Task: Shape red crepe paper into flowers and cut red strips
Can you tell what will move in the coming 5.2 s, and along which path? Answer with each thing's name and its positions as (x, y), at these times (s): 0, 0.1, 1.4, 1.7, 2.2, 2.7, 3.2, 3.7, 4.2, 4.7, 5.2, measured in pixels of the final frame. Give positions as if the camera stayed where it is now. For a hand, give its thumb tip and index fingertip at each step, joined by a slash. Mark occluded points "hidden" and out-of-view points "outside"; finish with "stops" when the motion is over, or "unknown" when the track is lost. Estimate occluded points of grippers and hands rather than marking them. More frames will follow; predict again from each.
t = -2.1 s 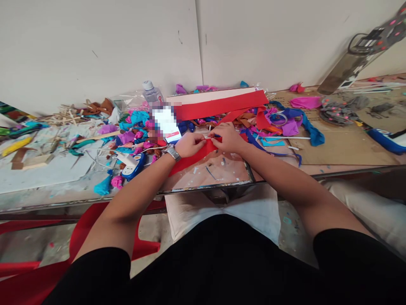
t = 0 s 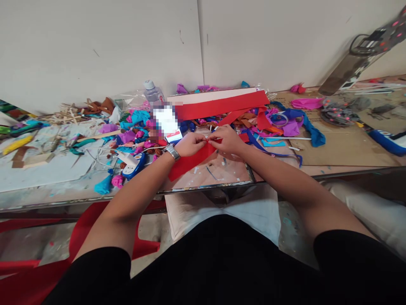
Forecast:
red crepe paper strip: (199, 155) (199, 156) (197, 157) (197, 157) (200, 153) (206, 150) stops

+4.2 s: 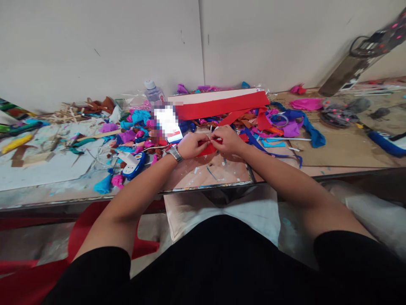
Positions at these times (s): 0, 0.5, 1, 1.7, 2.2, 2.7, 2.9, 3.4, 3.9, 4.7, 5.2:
red crepe paper strip: (207, 150) (207, 150) (205, 150) (205, 149) (204, 151) (202, 152) (201, 153) (197, 157) stops

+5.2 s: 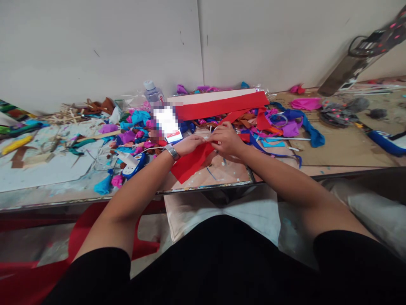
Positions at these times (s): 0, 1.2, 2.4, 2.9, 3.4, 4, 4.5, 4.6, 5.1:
red crepe paper strip: (197, 158) (198, 157) (207, 149) stops
left hand: (207, 140)/(207, 145) (210, 144)/(205, 149) (205, 145)/(206, 146) (204, 147)/(205, 147) (208, 144)/(207, 147) (207, 144)/(207, 146) (204, 145)/(206, 147) (204, 145)/(206, 146) (201, 143)/(203, 144)

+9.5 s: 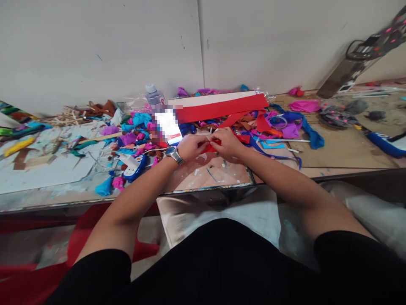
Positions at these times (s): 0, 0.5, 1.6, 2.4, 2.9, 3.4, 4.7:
red crepe paper strip: (209, 148) (208, 148) (208, 148) (209, 149) (204, 152) (200, 157) (199, 154)

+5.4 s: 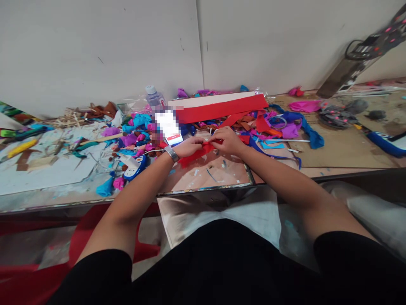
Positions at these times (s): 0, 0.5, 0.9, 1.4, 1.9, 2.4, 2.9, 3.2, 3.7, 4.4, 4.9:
left hand: (203, 149)/(206, 150) (199, 145)/(202, 148) (199, 145)/(201, 148) (199, 144)/(201, 148) (205, 142)/(202, 149) (209, 146)/(207, 148) (210, 143)/(206, 149) (209, 144)/(205, 150) stops

